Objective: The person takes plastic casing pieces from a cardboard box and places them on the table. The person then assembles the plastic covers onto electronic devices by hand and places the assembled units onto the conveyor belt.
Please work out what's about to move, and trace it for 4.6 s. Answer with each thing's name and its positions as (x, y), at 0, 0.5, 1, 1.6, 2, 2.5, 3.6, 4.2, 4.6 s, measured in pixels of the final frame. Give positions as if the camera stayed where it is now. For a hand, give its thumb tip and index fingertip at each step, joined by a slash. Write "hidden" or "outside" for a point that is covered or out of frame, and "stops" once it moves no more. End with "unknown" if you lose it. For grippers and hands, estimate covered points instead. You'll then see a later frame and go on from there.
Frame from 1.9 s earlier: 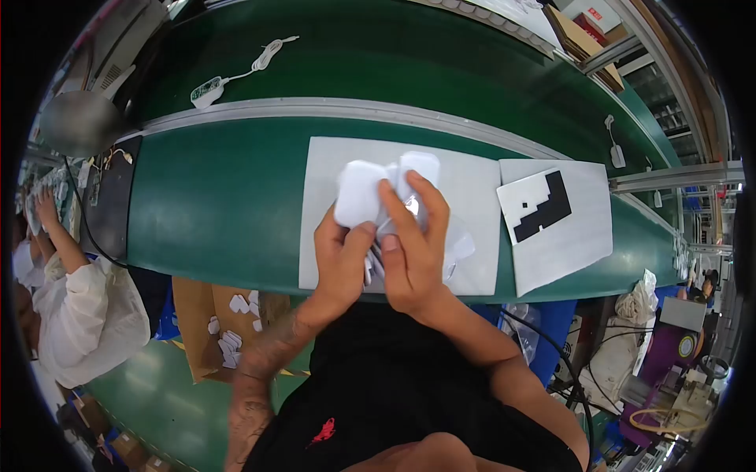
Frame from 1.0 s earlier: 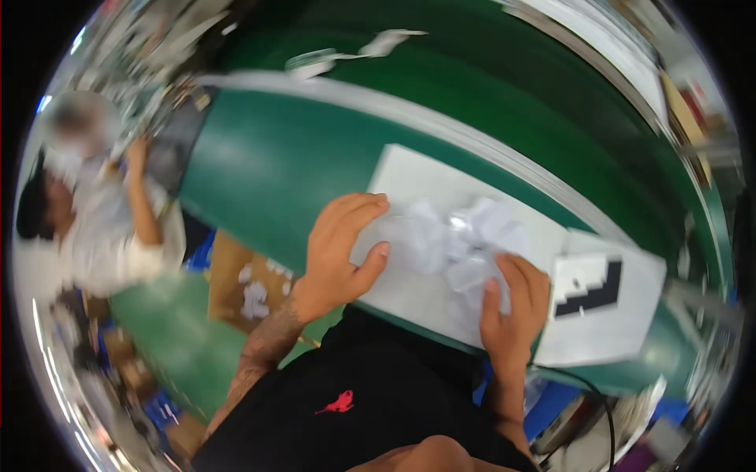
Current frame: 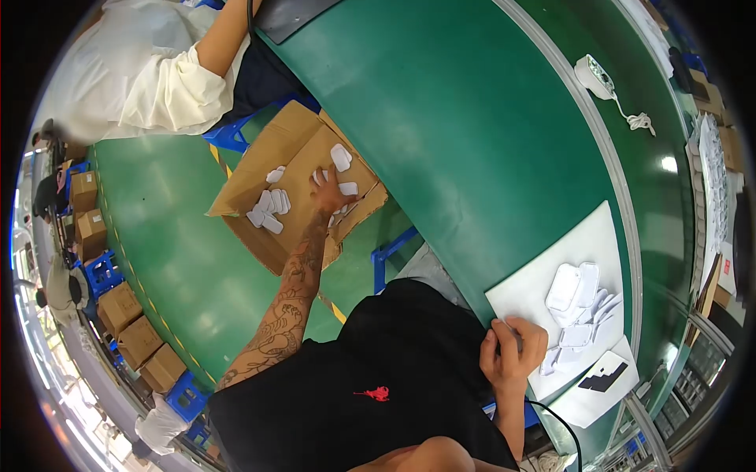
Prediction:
second stack of white plastic covers: (327, 179) (343, 193) (350, 198) (327, 152) (335, 155) (343, 178) (331, 167) (320, 191) (312, 209)
left hand: (356, 199)/(331, 168) (353, 200)/(337, 194) (358, 200)/(351, 199) (337, 155)/(326, 155) (347, 157)/(327, 160) (346, 170)/(336, 169) (340, 164)/(327, 156) (344, 146)/(328, 145) (323, 215)/(309, 210)

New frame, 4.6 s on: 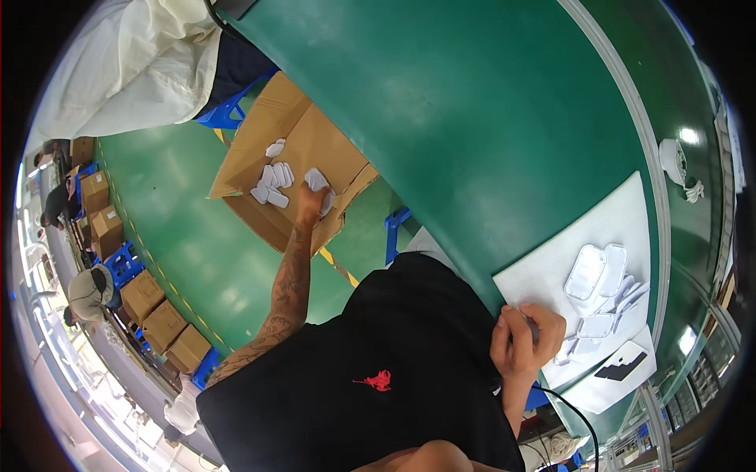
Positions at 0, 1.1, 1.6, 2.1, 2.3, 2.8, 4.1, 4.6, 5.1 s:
second stack of white plastic covers: (317, 181) (321, 174) (316, 255) (614, 304) (610, 316) stops
white power adapter with cable: (673, 160) (673, 160) (673, 160) (673, 160) (673, 160) (682, 229) (697, 230) (682, 218) (678, 209)
small grey and white stick: (533, 329) (527, 324) (590, 369) (635, 403) (646, 412) (658, 436) hidden hidden hidden
left hand: (329, 186)/(314, 181) (334, 184)/(317, 172) (376, 320)/(359, 245) (616, 349)/(647, 338) (634, 348)/(664, 336) (691, 239)/(697, 208) (709, 246)/(703, 240) (697, 243)/(702, 221) (689, 233)/(705, 213)
right hand: (511, 315)/(511, 311) (512, 320)/(515, 316) (514, 356)/(523, 355) (618, 408)/(623, 414) (645, 409)/(650, 411) (674, 424)/(678, 424) (705, 268)/(706, 251) stops

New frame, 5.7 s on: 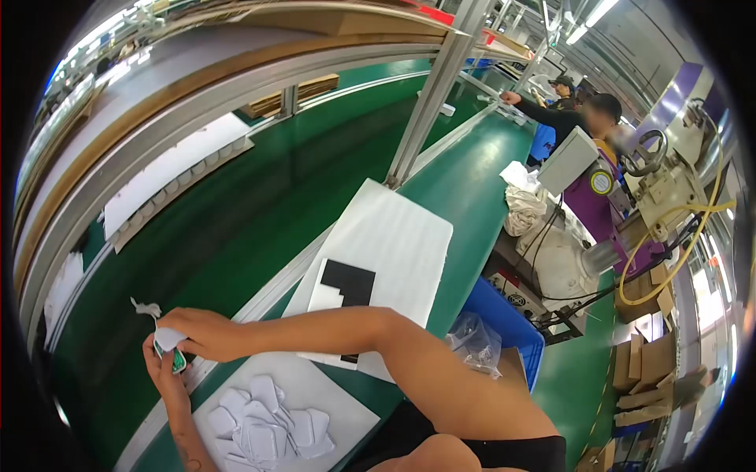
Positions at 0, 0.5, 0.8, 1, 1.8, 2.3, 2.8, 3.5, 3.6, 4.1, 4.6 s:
left hand: (166, 345)/(158, 332) (163, 353)/(152, 338) (162, 351)/(152, 337) (163, 351)/(153, 337) (163, 353)/(153, 339) (166, 353)/(156, 340) (165, 352)/(156, 339) (166, 351)/(155, 337) (164, 346)/(152, 331) (164, 347)/(153, 333) (155, 344)/(141, 331)

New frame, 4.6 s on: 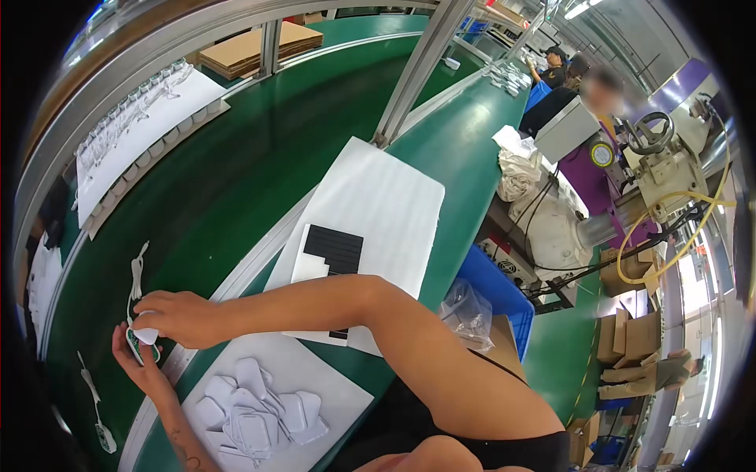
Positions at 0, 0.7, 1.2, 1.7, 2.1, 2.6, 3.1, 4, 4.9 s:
white power adapter with cable: (142, 345) (141, 345) (146, 344) (151, 357) stops
white plastic cover: (147, 334) (145, 336) (146, 339) (151, 357) stops
left hand: (133, 336)/(119, 324) (134, 336)/(125, 322) (129, 341)/(128, 318) (119, 349)/(137, 326) (122, 347)/(145, 325) stops
right hand: (165, 339)/(142, 329) (162, 336)/(143, 334) (164, 342)/(146, 338) (170, 361)/(150, 359) stops

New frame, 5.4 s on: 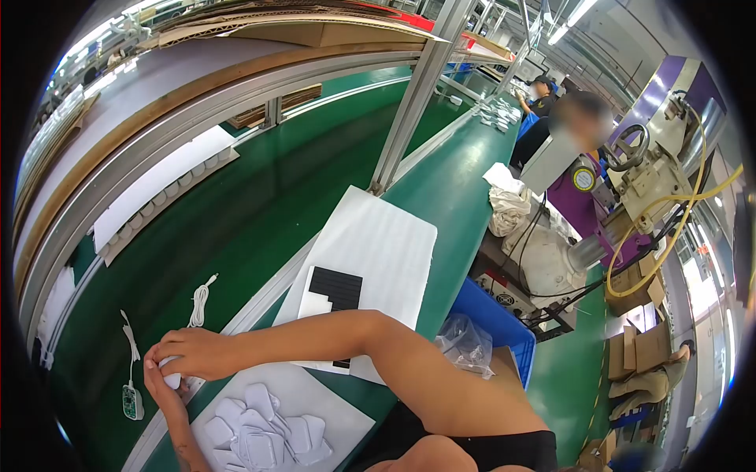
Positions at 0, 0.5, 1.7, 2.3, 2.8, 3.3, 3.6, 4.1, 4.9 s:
white power adapter with cable: (171, 374) (169, 373) (156, 368) (149, 381) (168, 368) (164, 369) (163, 369) (187, 269) (198, 263)
white plastic cover: (171, 374) (169, 373) (156, 368) (148, 381) (168, 368) (164, 369) (163, 369) (187, 269) (198, 263)
white power adapter with cable: (132, 402) (132, 402) (132, 402) (132, 402) (132, 402) (132, 402) (132, 402) (132, 402) (174, 356)
left hand: (145, 359)/(160, 347) (144, 357)/(160, 347) (176, 371)/(146, 339) (166, 370)/(154, 347) (173, 379)/(151, 350) (165, 377)/(155, 360) (163, 374)/(145, 359) (151, 364)/(138, 350) (161, 362)/(159, 349)
right hand: (187, 381)/(167, 377) (186, 378)/(164, 378) (169, 350)/(168, 341) (164, 368)/(154, 351) (173, 373)/(169, 356) (179, 380)/(158, 355) (180, 379)/(162, 359) (187, 278)/(185, 255) (200, 269)/(193, 255)

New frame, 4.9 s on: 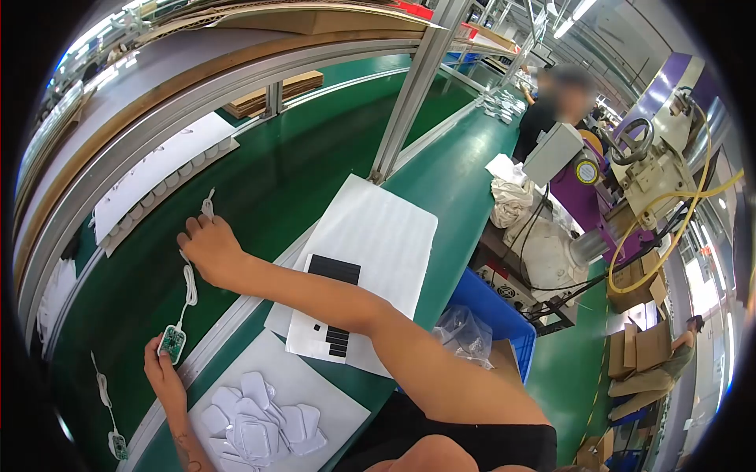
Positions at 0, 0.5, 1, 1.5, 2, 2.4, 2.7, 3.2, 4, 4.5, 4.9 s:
white power adapter with cable: (195, 251) (218, 256) stops
white plastic cover: (195, 251) (218, 255) stops
white power adapter with cable: (171, 345) (156, 343) (173, 350) (192, 340) (196, 334) (197, 331) (199, 331) (184, 331) (188, 325) (187, 321) (193, 320)
white plastic cover: hidden hidden hidden hidden (257, 387) (257, 387) (257, 387) (257, 387) (163, 342) (163, 329) (166, 319)
left hand: (159, 350)/(157, 338) (142, 350)/(141, 328) (162, 352)/(162, 329) (168, 347)/(170, 334) (167, 346)/(172, 334) (174, 349)/(172, 333) (173, 347)/(175, 337) (151, 345)/(158, 342) (159, 352)/(150, 343) (147, 350)/(158, 342) (153, 351)/(159, 332)
right hand: (198, 257)/(191, 244) (171, 348)/(174, 335) (167, 341)/(171, 329) (167, 335)/(174, 332) (168, 340)/(173, 334) (167, 336)/(176, 332) (169, 339)/(179, 333) (190, 398)/(188, 378) (162, 354)/(151, 345) (168, 353)/(148, 341) (164, 346)/(147, 321)

